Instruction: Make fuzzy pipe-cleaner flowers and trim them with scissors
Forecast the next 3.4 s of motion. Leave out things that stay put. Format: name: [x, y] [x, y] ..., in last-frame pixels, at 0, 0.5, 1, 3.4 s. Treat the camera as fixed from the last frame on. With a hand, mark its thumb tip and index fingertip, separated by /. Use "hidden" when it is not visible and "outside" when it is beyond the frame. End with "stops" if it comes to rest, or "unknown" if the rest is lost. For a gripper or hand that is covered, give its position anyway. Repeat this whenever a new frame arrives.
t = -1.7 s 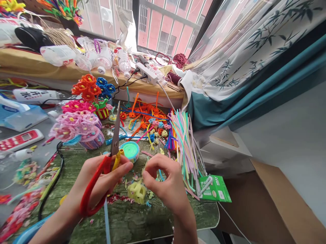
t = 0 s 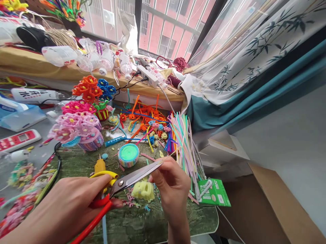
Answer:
red and yellow handled scissors: [118, 185] [118, 186] [111, 169] [115, 186]
pale yellow pipe-cleaner flower: [143, 190] [143, 193] [150, 205] [172, 150]
left hand: [122, 198]/[104, 197] [120, 200]/[105, 201] [122, 180]/[124, 182] [94, 196]/[101, 191]
right hand: [151, 168]/[149, 177] [148, 169]/[147, 178] [143, 175]/[145, 188] [163, 156]/[163, 160]

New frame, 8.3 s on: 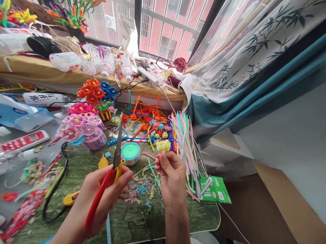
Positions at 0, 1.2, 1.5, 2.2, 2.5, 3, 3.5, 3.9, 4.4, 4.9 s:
red and yellow handled scissors: [116, 163] [115, 175] [116, 176] [115, 176] [115, 175] [117, 171] [119, 166] [118, 152] [123, 151] [126, 185]
pale yellow pipe-cleaner flower: [163, 146] [181, 147] [179, 147] [178, 147] [178, 148] [177, 147] [173, 151] [174, 165] [166, 210] [148, 201]
left hand: [134, 173]/[121, 193] [108, 185]/[103, 173] [106, 191]/[103, 178] [97, 194]/[101, 172] [101, 192]/[102, 173] unknown
right hand: [160, 152]/[157, 159] [159, 149]/[162, 162] [158, 150]/[160, 162] [159, 149]/[162, 162] [159, 150]/[162, 162] [159, 149]/[163, 163] [156, 154]/[155, 161] [149, 171]/[149, 165] [146, 183]/[141, 195] [145, 170]/[143, 178]

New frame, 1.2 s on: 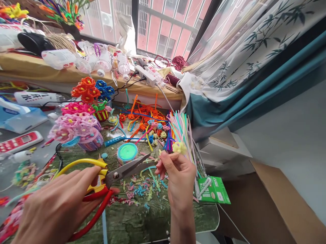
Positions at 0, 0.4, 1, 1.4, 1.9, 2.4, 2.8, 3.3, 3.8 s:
red and yellow handled scissors: [112, 177] [113, 178] [112, 177] [112, 177] [113, 173] [115, 168] [114, 154] [120, 152] [123, 187]
pale yellow pipe-cleaner flower: [179, 148] [177, 148] [177, 148] [177, 148] [175, 148] [172, 152] [172, 166] [164, 214] [145, 205]
left hand: [104, 187]/[99, 175] [103, 194]/[100, 179] [93, 197]/[98, 173] [96, 195]/[98, 175] unknown
right hand: [157, 150]/[160, 163] [156, 151]/[158, 163] [156, 151]/[160, 163] [156, 151]/[160, 164] [157, 150]/[161, 164] [153, 155]/[153, 162] [146, 173]/[146, 167] [142, 187]/[138, 198] [142, 172]/[140, 180]

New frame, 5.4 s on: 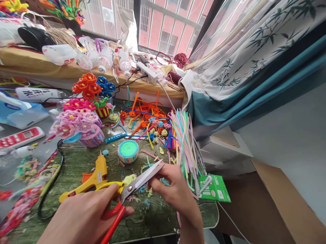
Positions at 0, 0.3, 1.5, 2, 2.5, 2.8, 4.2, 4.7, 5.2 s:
red and yellow handled scissors: [127, 190] [127, 191] [124, 169] [135, 168] [138, 166] [135, 168] [123, 182] [124, 185] [125, 188]
pale yellow pipe-cleaner flower: [130, 181] [129, 181] [140, 196] [140, 203] [141, 203] [131, 213] [106, 195] [107, 201] [108, 201]
left hand: [127, 202]/[112, 208] [122, 204]/[111, 208] [146, 179]/[138, 180] [151, 176]/[138, 189] [155, 177]/[138, 190] [149, 186]/[136, 192] [115, 191]/[112, 207] unknown
right hand: [148, 180]/[147, 191] [147, 180]/[147, 191] [142, 167]/[143, 176] [139, 168]/[145, 177] [141, 168]/[148, 177] [140, 183]/[147, 184] [136, 173]/[134, 185] [135, 173]/[132, 187] [135, 174]/[135, 188]

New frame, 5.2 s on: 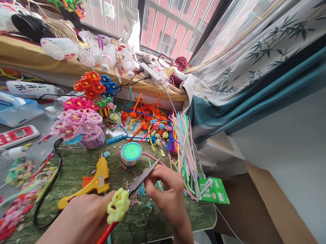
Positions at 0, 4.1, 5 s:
right hand: [144, 178]/[144, 192] [181, 168]/[165, 173] [173, 170]/[160, 174]

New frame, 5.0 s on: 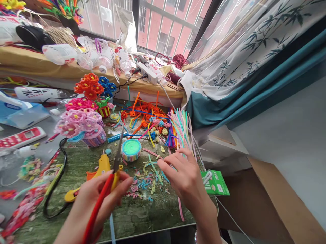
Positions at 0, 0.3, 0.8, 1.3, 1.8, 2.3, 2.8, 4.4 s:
red and yellow handled scissors: hidden [123, 158] [108, 167] [100, 171] [98, 167] [124, 182] [123, 182] [127, 202]
pale yellow pipe-cleaner flower: hidden hidden [174, 156] [178, 162] [185, 153] [199, 150] [197, 152] [165, 144]
right hand: [168, 161]/[156, 166] [160, 166]/[152, 171] [161, 175]/[157, 175] [160, 165]/[154, 169] [166, 156]/[165, 163] [176, 149]/[174, 154] [175, 147]/[173, 151] [160, 153]/[161, 159]

